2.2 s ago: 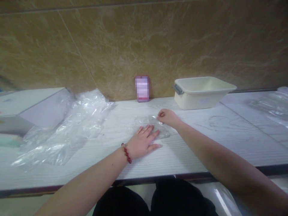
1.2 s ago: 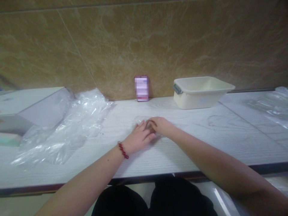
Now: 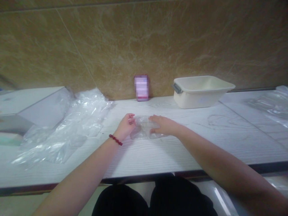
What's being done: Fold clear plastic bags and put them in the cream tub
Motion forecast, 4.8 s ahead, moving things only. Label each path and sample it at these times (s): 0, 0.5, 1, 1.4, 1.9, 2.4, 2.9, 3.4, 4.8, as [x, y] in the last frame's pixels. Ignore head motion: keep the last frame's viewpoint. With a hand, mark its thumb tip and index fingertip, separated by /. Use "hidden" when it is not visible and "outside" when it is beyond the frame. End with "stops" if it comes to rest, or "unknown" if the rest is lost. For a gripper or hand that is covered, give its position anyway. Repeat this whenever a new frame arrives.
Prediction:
clear plastic bag: [146, 128] [152, 128] [155, 128] [156, 128] [156, 128] [156, 129] [151, 121] [144, 119] [148, 119]
left hand: [137, 122]/[135, 116] [154, 129]/[155, 120] [155, 138]/[154, 122] [156, 140]/[154, 122] unknown
right hand: [151, 131]/[149, 119] [158, 135]/[151, 123] [166, 140]/[156, 121] [167, 140]/[160, 120] [169, 137]/[166, 135] [169, 134]/[167, 135] [161, 117]/[158, 113] [153, 121]/[151, 120] [157, 113]/[157, 114]

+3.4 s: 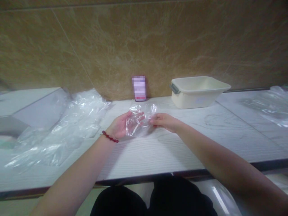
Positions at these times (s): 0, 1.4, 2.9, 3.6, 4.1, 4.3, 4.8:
left hand: [133, 113]/[140, 112] [136, 119]/[138, 113] [134, 115]/[136, 111] [136, 117]/[136, 110] [140, 120]/[139, 112] [140, 121]/[139, 113] [140, 122]/[139, 112]
right hand: [150, 121]/[149, 120] [155, 113]/[155, 115] [155, 114]/[155, 113] [154, 118]/[155, 110] [156, 117]/[156, 111] stops

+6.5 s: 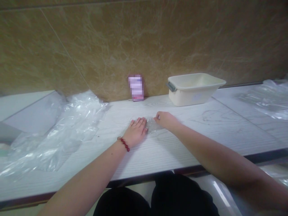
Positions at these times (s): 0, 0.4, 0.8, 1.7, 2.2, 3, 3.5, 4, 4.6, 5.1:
clear plastic bag: [150, 124] [145, 126] [146, 125] [145, 126] [147, 125] [147, 125] [148, 124] [143, 114] [143, 113] [149, 111]
right hand: [155, 117]/[157, 117] [143, 128]/[143, 120] [150, 127]/[150, 117] [156, 131]/[156, 117] [158, 117]/[158, 117] [156, 118]/[157, 118] [154, 115]/[153, 116] [157, 107]/[156, 109] [149, 113]/[147, 115] [154, 109]/[154, 109]

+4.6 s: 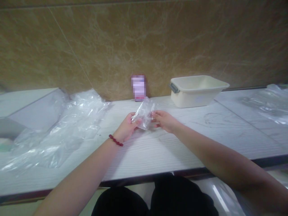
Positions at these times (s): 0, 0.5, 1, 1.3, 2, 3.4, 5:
clear plastic bag: [145, 113] [151, 112] [157, 109] [160, 107] [186, 71] hidden hidden
left hand: [142, 119]/[140, 115] [145, 124]/[146, 122] [145, 124]/[147, 122] [146, 125]/[147, 122] [146, 125]/[148, 123] stops
right hand: [151, 114]/[149, 115] [157, 110]/[156, 110] [160, 105]/[160, 107] [163, 102]/[163, 104] [192, 66]/[191, 69] unknown

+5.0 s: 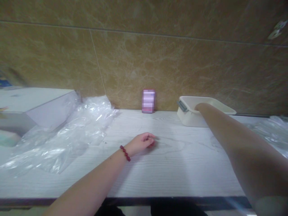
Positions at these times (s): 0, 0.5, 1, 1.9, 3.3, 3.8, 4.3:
clear plastic bag: hidden hidden hidden hidden [131, 127] [143, 128] [151, 130]

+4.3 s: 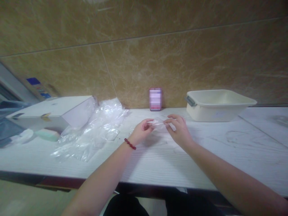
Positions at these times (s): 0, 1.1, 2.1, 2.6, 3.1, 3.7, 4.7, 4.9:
clear plastic bag: [158, 125] [156, 133] [160, 119] [169, 121] [163, 123] [156, 123] [154, 129] [155, 130]
left hand: [155, 128]/[154, 120] [149, 123]/[145, 118] [145, 128]/[145, 118] [143, 134]/[142, 133] [142, 124]/[138, 114] [145, 106]/[143, 108] [143, 116]/[141, 112] [142, 120]/[141, 116]
right hand: [167, 124]/[164, 123] [167, 122]/[167, 123] [186, 109]/[186, 112] [198, 105]/[199, 107] [187, 110]/[186, 113] [167, 109]/[170, 109] [166, 108]/[169, 106] [167, 103]/[170, 102]

